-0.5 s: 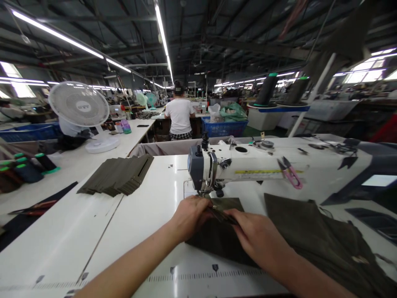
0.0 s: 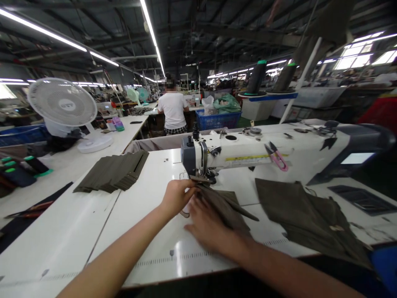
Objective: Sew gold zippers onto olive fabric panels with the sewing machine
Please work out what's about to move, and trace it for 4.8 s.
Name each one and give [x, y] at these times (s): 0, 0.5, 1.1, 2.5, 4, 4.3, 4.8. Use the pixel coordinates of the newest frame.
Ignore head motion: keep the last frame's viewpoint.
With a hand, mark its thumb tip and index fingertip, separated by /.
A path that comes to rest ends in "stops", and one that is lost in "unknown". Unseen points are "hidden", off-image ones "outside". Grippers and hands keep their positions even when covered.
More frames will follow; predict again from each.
olive fabric panel with gold zipper: [222, 207] [221, 220] [225, 219] [224, 223] [222, 196] [220, 192] [215, 193]
left hand: [197, 188]/[199, 189] [196, 226]/[204, 224] [197, 213]/[204, 203] [197, 208]/[204, 200] [198, 200]/[204, 198] [196, 195]/[201, 193] [191, 202]/[201, 194]

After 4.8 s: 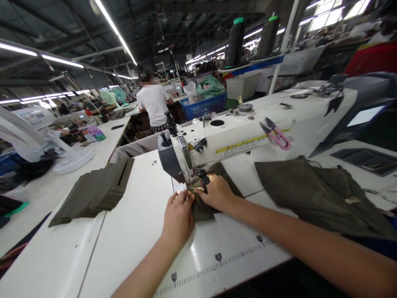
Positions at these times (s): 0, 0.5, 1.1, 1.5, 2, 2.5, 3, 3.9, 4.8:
olive fabric panel with gold zipper: [212, 192] [215, 190] [216, 185] [213, 183] [212, 182] [213, 177] [209, 179] [221, 183] [213, 214]
left hand: [186, 210]/[196, 197] [189, 210]/[198, 202] [193, 202]/[198, 198] [191, 206]/[197, 201] [192, 203]/[196, 201] [192, 197]/[195, 195] [191, 196]/[194, 196] [207, 223]/[206, 204] [185, 212]/[186, 226]
right hand: [198, 187]/[203, 186] [202, 212]/[197, 199] [206, 209]/[197, 197] [203, 205]/[196, 196] [202, 200]/[197, 196] [201, 191]/[196, 193] [200, 189]/[196, 193] [224, 203]/[221, 207] unknown

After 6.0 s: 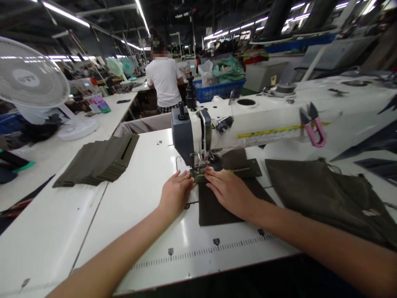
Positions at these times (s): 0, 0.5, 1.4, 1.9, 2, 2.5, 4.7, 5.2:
olive fabric panel with gold zipper: [301, 186] [301, 186] [301, 186] [301, 186] [301, 186] [301, 186] [323, 183] [292, 193]
left hand: [193, 183]/[196, 183] [195, 183]/[198, 184] [195, 178]/[197, 180] [193, 179]/[197, 179] [193, 179]/[196, 180] [196, 214]/[197, 194] unknown
right hand: [212, 184]/[205, 182] [206, 181]/[200, 180] [204, 175]/[201, 179] [205, 177]/[199, 177] [203, 177]/[198, 175] unknown

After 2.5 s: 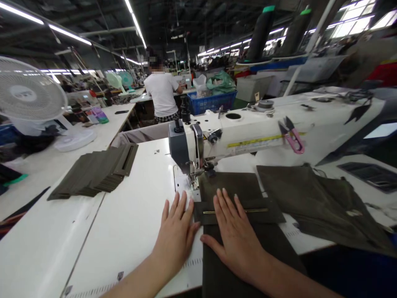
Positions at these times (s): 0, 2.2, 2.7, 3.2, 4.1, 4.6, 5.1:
olive fabric panel with gold zipper: [292, 192] [308, 186] [284, 197] [257, 190] [229, 234] [235, 225] [235, 222]

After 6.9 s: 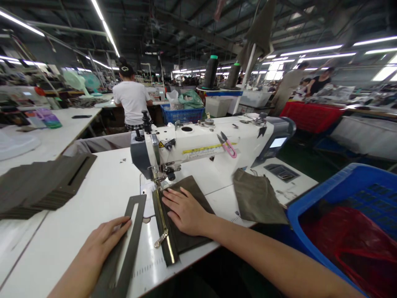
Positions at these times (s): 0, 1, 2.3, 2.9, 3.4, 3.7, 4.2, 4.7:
olive fabric panel with gold zipper: [183, 217] [187, 224] [188, 219] [188, 219] [192, 220] [191, 211] stops
slotted olive strip: [126, 242] [167, 238] [159, 236] [161, 238] [171, 234] [171, 224] stops
left hand: [118, 242]/[135, 223] [149, 222]/[158, 209] [153, 216]/[159, 204] [152, 217]/[161, 205] [157, 215]/[164, 206] [159, 203]/[165, 199] stops
right hand: [168, 213]/[162, 200] [172, 221]/[160, 208] [165, 212]/[160, 196] [167, 215]/[163, 196] [174, 214]/[162, 199] [174, 207]/[164, 195] stops

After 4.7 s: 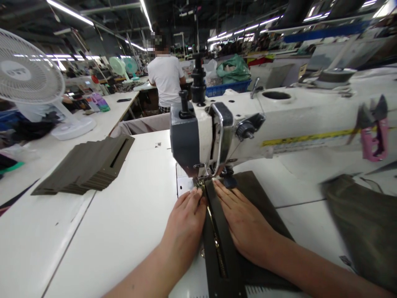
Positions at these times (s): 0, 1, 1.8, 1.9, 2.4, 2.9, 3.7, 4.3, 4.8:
olive fabric panel with gold zipper: [248, 232] [250, 237] [252, 237] [252, 237] [251, 235] [252, 236] [251, 231] [243, 225] [245, 223]
left hand: [203, 208]/[209, 201] [203, 208]/[210, 200] [204, 208]/[210, 202] [204, 207]/[211, 202] [204, 208]/[210, 201] [204, 210]/[210, 202] [205, 210]/[210, 201] [204, 213]/[209, 199] [205, 213]/[215, 195]
right hand: [219, 212]/[208, 193] [206, 180]/[208, 183] [222, 176]/[218, 176] [227, 175]/[221, 174] [212, 177]/[213, 180] [230, 209]/[213, 200] [225, 209]/[209, 196] [212, 207]/[203, 187] [215, 205]/[208, 187]

